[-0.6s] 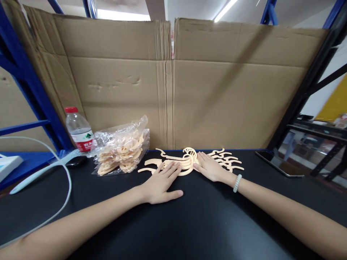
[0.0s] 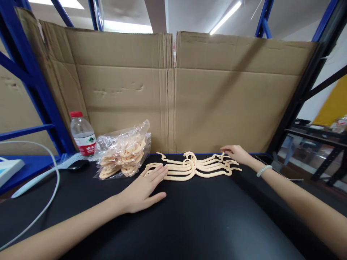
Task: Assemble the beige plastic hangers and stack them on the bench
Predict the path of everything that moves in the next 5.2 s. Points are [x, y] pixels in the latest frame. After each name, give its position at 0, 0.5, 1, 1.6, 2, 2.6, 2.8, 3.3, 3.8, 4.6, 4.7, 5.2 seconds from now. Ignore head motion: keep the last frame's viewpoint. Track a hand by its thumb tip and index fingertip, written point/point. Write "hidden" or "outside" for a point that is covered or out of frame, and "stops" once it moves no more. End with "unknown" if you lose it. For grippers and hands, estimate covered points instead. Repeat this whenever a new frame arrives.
beige folding plastic hanger: [194, 173] [196, 170] [201, 167] [201, 167] [201, 167] [201, 167] [201, 167] [201, 167] [201, 167] [201, 167] [201, 167] [198, 175]
beige folding plastic hanger: [194, 169] [195, 166] [213, 157] [213, 157] [213, 157] [213, 157] [213, 157] [213, 157] [213, 157] [213, 157] [213, 157] [200, 169]
left hand: [166, 194]/[171, 171] [165, 194]/[174, 177] [214, 155]/[214, 151] [219, 154]/[216, 150] [219, 152]/[217, 149] [220, 153]/[218, 150] [221, 155]/[219, 151] [223, 156]/[221, 153] unknown
right hand: [226, 150]/[219, 151] [212, 156]/[211, 154] [212, 153]/[213, 152] [218, 152]/[218, 153] [219, 150]/[219, 154] [218, 148]/[222, 151] [219, 152]/[221, 154] [220, 155]/[220, 156] [217, 158]/[217, 157] [220, 152]/[217, 151] [219, 150]/[217, 151] [214, 152]/[214, 150]

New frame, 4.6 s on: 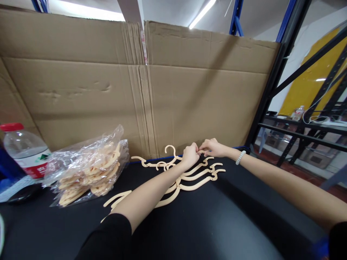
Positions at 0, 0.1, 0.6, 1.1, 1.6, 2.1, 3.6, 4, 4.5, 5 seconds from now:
beige folding plastic hanger: [179, 186] [179, 186] [175, 194] [171, 203] [178, 190] [174, 182] [165, 176] [159, 181] [160, 179] [163, 209]
beige folding plastic hanger: [181, 178] [181, 178] [174, 188] [168, 195] [177, 183] [175, 174] stops
beige folding plastic hanger: [183, 173] [183, 173] [179, 177] [175, 182] [177, 177] [174, 170] stops
beige folding plastic hanger: hidden hidden hidden [176, 176] [177, 172] [175, 167] stops
left hand: [201, 152]/[198, 149] [200, 153]/[198, 149] [214, 171]/[206, 162] [207, 206]/[205, 185] [154, 221]/[158, 192] [142, 213]/[148, 208] [138, 203]/[133, 187] [140, 204]/[143, 197] [140, 202]/[142, 197] [143, 201]/[142, 192]
right hand: [203, 153]/[200, 153] [202, 151]/[201, 153] [198, 153]/[198, 151] [206, 151]/[201, 151] [195, 189]/[191, 171] [201, 175]/[196, 169] [199, 178]/[197, 177] [200, 178]/[194, 177] [203, 179]/[192, 175] [194, 178]/[195, 174]

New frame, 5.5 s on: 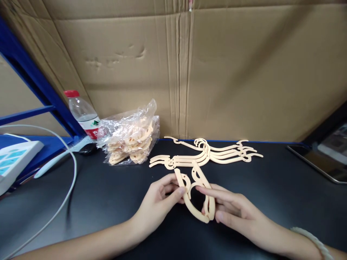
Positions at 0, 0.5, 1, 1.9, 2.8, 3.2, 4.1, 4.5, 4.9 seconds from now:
beige folding plastic hanger: [209, 157] [209, 157] [209, 157] [209, 157] [224, 149] [207, 167] [198, 158] [203, 174] [202, 197]
left hand: [188, 188]/[190, 183] [190, 187]/[193, 173] [188, 200]/[196, 181] [183, 207]/[196, 190] [175, 182]/[172, 164] [180, 191]/[186, 178] [175, 175]/[175, 169] [177, 169]/[172, 170] [187, 178]/[183, 178]
right hand: [216, 217]/[199, 191] [217, 226]/[200, 188] [215, 214]/[204, 185] [229, 167]/[225, 164] [239, 163]/[238, 161] [232, 179]/[223, 173] [235, 172]/[231, 167] [241, 163]/[238, 156] [220, 188]/[214, 174]

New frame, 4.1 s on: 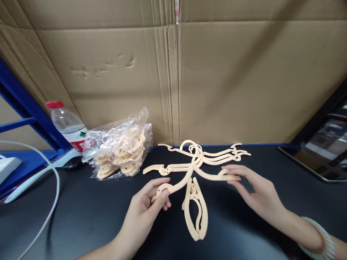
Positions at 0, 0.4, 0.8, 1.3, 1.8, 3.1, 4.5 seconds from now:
beige folding plastic hanger: [195, 210] [195, 210] [195, 210] [195, 210] [195, 210] [197, 208] [190, 202]
beige folding plastic hanger: [192, 168] [198, 186] [198, 213] [197, 213] [200, 223] [222, 198] [212, 199]
left hand: [169, 189]/[169, 182] [170, 183]/[166, 182] [181, 192]/[178, 192] [186, 202]/[184, 202] [191, 209]/[187, 212] [197, 253]/[209, 223] [173, 204]/[183, 190]
right hand: [232, 180]/[227, 175] [236, 171]/[233, 163] [217, 200]/[210, 185] [218, 220]/[199, 205] [218, 249]/[194, 223] [222, 207]/[210, 189] [233, 168]/[224, 159]

